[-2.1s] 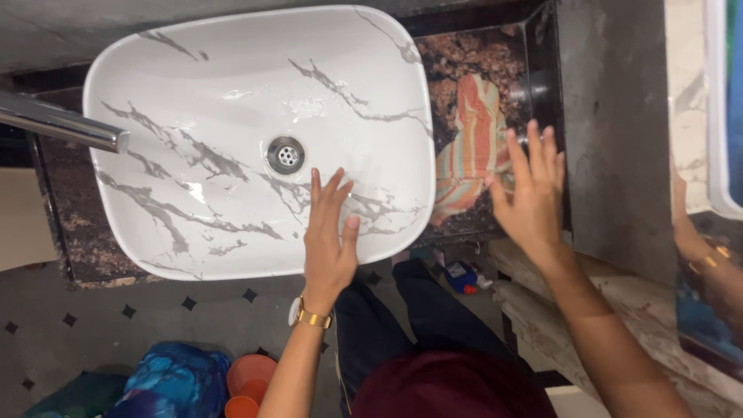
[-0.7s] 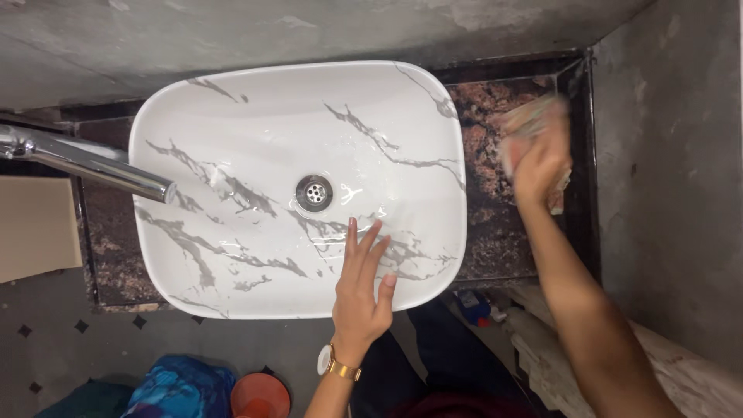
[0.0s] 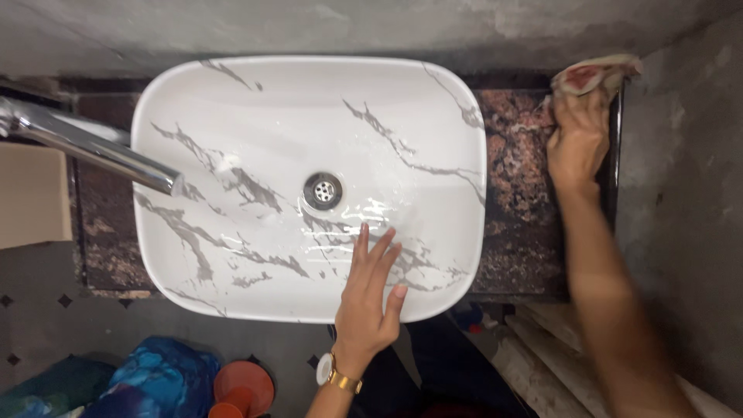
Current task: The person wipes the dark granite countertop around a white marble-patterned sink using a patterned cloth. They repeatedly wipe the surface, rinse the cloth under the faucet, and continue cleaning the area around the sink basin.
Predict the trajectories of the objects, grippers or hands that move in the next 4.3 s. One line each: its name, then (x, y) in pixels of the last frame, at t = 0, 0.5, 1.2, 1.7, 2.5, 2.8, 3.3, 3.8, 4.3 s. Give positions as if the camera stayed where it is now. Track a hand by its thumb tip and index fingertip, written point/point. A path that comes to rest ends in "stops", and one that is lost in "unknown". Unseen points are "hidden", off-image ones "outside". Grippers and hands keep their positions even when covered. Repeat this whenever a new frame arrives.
orange striped cloth: (590, 79) (518, 105) (564, 117) (586, 129) (524, 114) (535, 144) (575, 122) (561, 116) (520, 158)
left hand: (403, 281)/(398, 247) (409, 282)/(401, 247) (503, 279)/(498, 226) (511, 289)/(490, 226) (487, 303)/(492, 227) (487, 306)/(493, 230) (491, 312)/(496, 235) (490, 312)/(499, 238) (475, 304)/(481, 238)
right hand: (558, 123)/(556, 95) (452, 124)/(453, 96) (540, 134)/(563, 113) (600, 143)/(647, 115) (528, 140)/(547, 108) (561, 155)/(573, 145) (607, 114)/(635, 89) (535, 143)/(565, 118) (454, 130)/(461, 119)

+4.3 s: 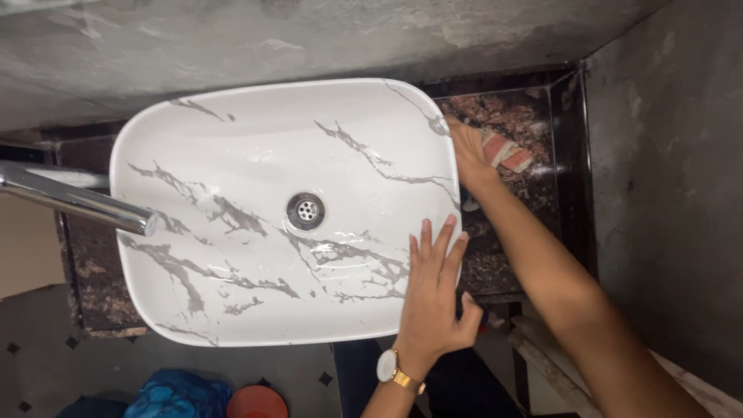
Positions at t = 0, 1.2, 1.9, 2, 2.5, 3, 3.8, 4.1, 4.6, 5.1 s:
orange striped cloth: (502, 152) (441, 299) (338, 287) (408, 300) (301, 324) (152, 302) (174, 173) (161, 205) (187, 236) (185, 234)
left hand: (464, 299)/(462, 234) (284, 333)/(280, 296) outside outside (62, 400)/(65, 372) outside outside outside (169, 221)/(172, 217) (29, 271)/(35, 263)
right hand: (434, 132)/(439, 120) (383, 302)/(394, 283) (323, 328)/(349, 298) (406, 307)/(416, 290) (319, 317)/(325, 295) (153, 336)/(151, 312) (171, 161)/(161, 133) (162, 190)/(142, 170) (199, 213)/(183, 189) (197, 212)/(181, 189)

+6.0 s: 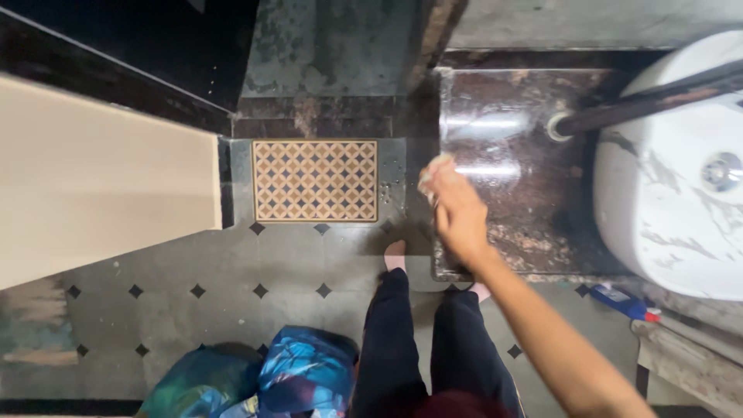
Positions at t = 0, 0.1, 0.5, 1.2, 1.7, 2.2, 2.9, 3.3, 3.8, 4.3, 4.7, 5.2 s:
orange striped cloth: (435, 174) (438, 196) (462, 282) (635, 372) (517, 203) (484, 121) (554, 189) (500, 154) (520, 124) (533, 193) (530, 190) (446, 228)
left hand: (167, 361)/(139, 362) (171, 356)/(139, 352) (177, 319)/(152, 309) (235, 284)/(187, 255) (402, 266)/(394, 242) (288, 379)/(276, 367) (272, 348)/(266, 333) (269, 354)/(263, 342) (255, 362)/(252, 355) (267, 358)/(263, 349) (274, 349)/(273, 336) (295, 331)/(297, 315)
right hand: (445, 201)/(428, 182) (446, 219)/(434, 200) (479, 301)/(470, 294) (690, 391)/(679, 367) (517, 239)/(534, 204) (460, 136)/(462, 111) (533, 203)/(575, 173) (475, 161)/(518, 133) (497, 130)/(540, 101) (529, 138)/(594, 131) (518, 174)/(569, 148) (431, 263)/(440, 233)

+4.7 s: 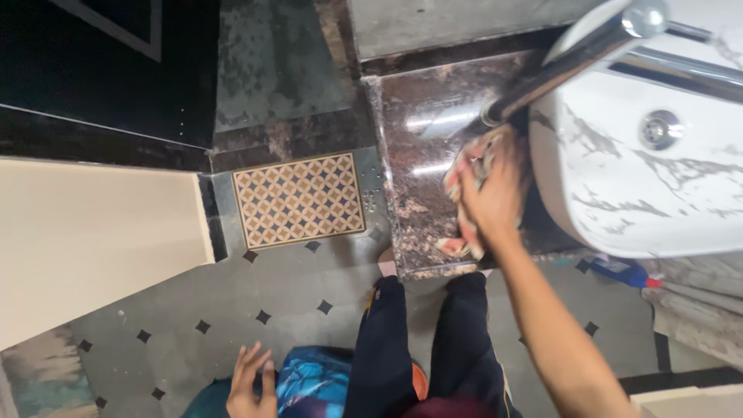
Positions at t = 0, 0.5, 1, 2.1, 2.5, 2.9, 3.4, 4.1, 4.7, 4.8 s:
orange striped cloth: (474, 180) (406, 227) (516, 239) (603, 181) (570, 190) (587, 159) (580, 152) (624, 152) (587, 141) (584, 107)
chrome faucet lever: (691, 31) (691, 31) (691, 31) outside outside stops
left hand: (268, 364)/(266, 353) (275, 343)/(275, 329) (272, 339)/(272, 324) outside (531, 229)/(523, 204) (522, 249)/(513, 233) (612, 146)/(605, 134) (597, 159)/(574, 130) (605, 149)/(609, 132) (606, 154)/(613, 134)
right hand: (460, 167)/(501, 136) (395, 262)/(399, 233) (537, 276)/(534, 253) (643, 150)/(629, 115) (533, 165)/(534, 145) (577, 117)/(561, 112) (529, 168)/(524, 145) (612, 126)/(598, 114) (548, 154)/(562, 113) (547, 139)/(558, 106)

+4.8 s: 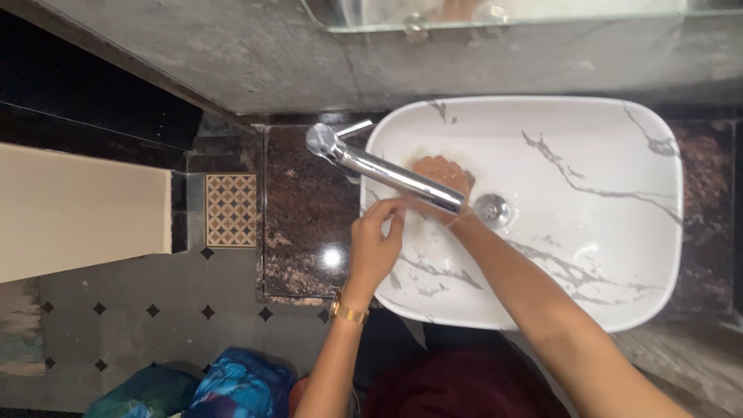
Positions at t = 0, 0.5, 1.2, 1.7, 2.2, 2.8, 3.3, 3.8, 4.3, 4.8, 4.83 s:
orange striped cloth: (430, 174) (425, 204) (410, 209) (399, 213) (406, 204) (414, 203) (410, 225) (417, 192) (484, 222) (479, 218) (475, 217)
left hand: (399, 216)/(408, 201) (435, 229)/(433, 216) (393, 154)/(391, 132) (381, 142)/(377, 117) (380, 136)/(381, 115) (378, 142)/(379, 120) (378, 144)/(378, 125) (388, 157)/(386, 141) (457, 270)/(465, 249) (476, 251)/(485, 242) (473, 251)/(482, 241)
right hand: (406, 194)/(421, 168) (431, 197)/(428, 182) (398, 192)/(408, 185) (418, 200)/(424, 193) (390, 206)/(398, 189) (415, 202)/(422, 185) (396, 222)/(404, 202) (410, 178)/(420, 185) (501, 191)/(481, 172) (474, 197)/(472, 207) (469, 197)/(469, 207)

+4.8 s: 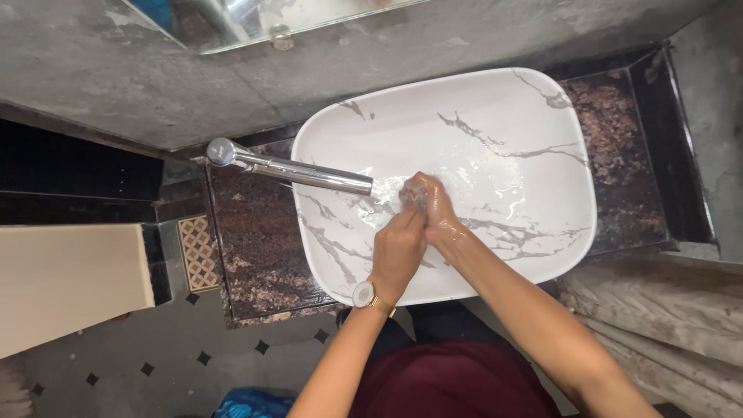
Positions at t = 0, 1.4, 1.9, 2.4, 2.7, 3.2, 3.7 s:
orange striped cloth: (414, 195) (481, 201) (493, 179) (502, 189) (512, 185) (492, 200) (492, 200)
left hand: (420, 227)/(425, 216) (474, 216)/(474, 203) (481, 206)/(479, 193) (496, 202)/(493, 192) (514, 205)/(504, 187) (431, 204)/(428, 182) (479, 252)/(480, 235)
right hand: (412, 179)/(415, 189) (474, 176)/(482, 186) (481, 180)/(489, 150) (506, 168)/(511, 180) (514, 158)/(517, 168) (484, 175)/(485, 157) (551, 245)/(545, 230)

